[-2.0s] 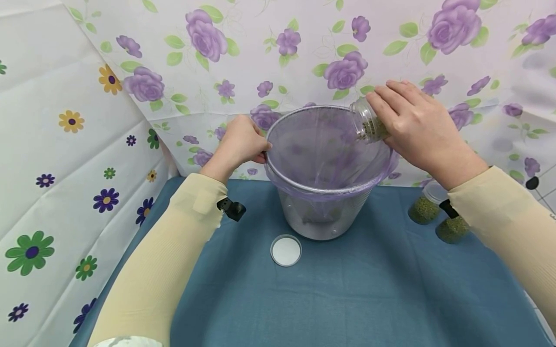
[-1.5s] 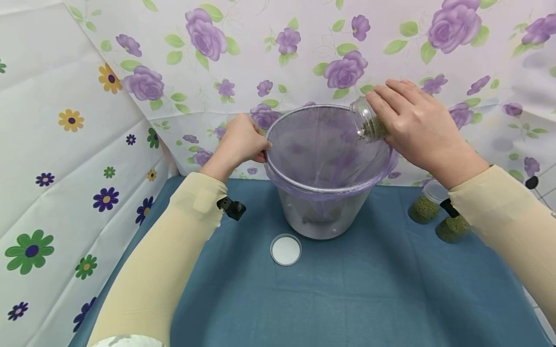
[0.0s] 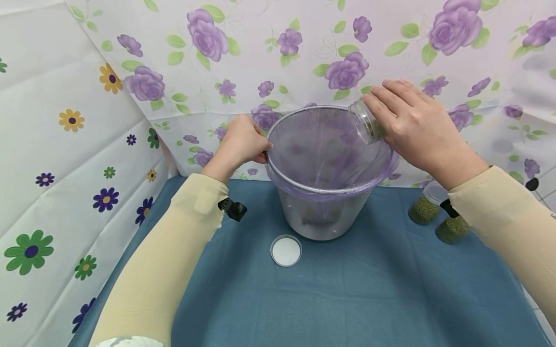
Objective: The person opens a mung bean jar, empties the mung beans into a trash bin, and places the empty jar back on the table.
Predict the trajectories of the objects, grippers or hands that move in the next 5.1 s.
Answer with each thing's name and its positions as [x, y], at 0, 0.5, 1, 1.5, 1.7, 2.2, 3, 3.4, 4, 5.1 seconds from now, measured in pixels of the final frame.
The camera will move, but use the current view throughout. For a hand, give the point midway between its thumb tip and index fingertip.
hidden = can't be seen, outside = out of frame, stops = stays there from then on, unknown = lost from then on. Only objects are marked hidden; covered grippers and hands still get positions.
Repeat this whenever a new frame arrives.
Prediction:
short clear plastic jar: [374, 118] [372, 119] [371, 121] [371, 121] [371, 121] [366, 124] [367, 125] [367, 125] [368, 124] [404, 120]
right hand: [369, 110] [366, 112] [365, 110] [364, 111] [363, 110] [359, 113] [362, 114] [362, 115] [362, 113] [393, 124]

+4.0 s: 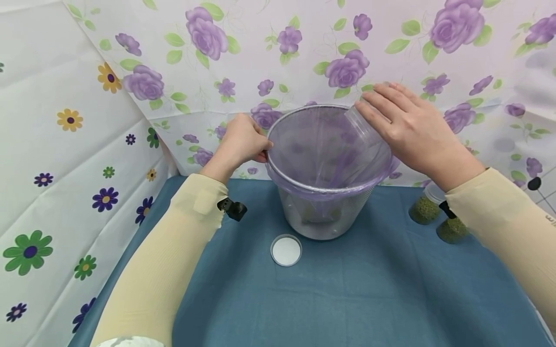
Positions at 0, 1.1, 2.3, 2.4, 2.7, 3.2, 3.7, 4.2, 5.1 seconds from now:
short clear plastic jar: [368, 123] [406, 119] [383, 222] [375, 228] [355, 241] [342, 248] [339, 252] stops
right hand: [362, 112] [394, 123] [375, 224] [369, 229] [349, 240] [337, 247] [333, 250] [331, 250] [336, 250]

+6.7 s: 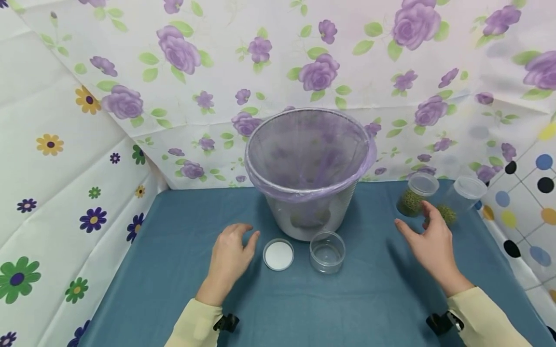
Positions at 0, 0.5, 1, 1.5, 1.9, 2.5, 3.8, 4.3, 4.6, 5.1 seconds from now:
taller clear jar of mung beans: [416, 196] [416, 196] [411, 193] [397, 200] [395, 215] [388, 227] [345, 250] stops
clear plastic screw lid: [423, 183] [423, 183] [415, 183] [403, 187] [401, 203] [394, 218] [329, 249] [325, 244] stops
right hand: [405, 208] [410, 197] [407, 190] [395, 192] [389, 207] [379, 221] [330, 247] [330, 245] stops

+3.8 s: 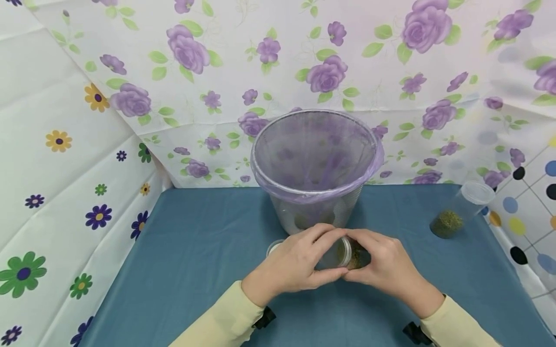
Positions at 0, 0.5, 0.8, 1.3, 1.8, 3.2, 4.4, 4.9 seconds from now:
left hand: [341, 249] [339, 243] [339, 244] [340, 244] [341, 244] [340, 238] [340, 236] [331, 232]

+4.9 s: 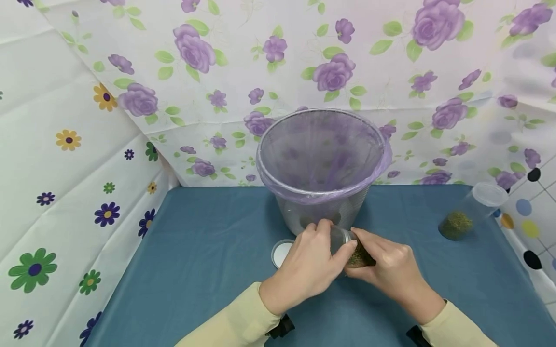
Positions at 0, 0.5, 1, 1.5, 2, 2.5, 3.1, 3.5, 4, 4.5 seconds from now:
left hand: [337, 233] [343, 246] [342, 242] [330, 240] [340, 246] [334, 241] [340, 246] stops

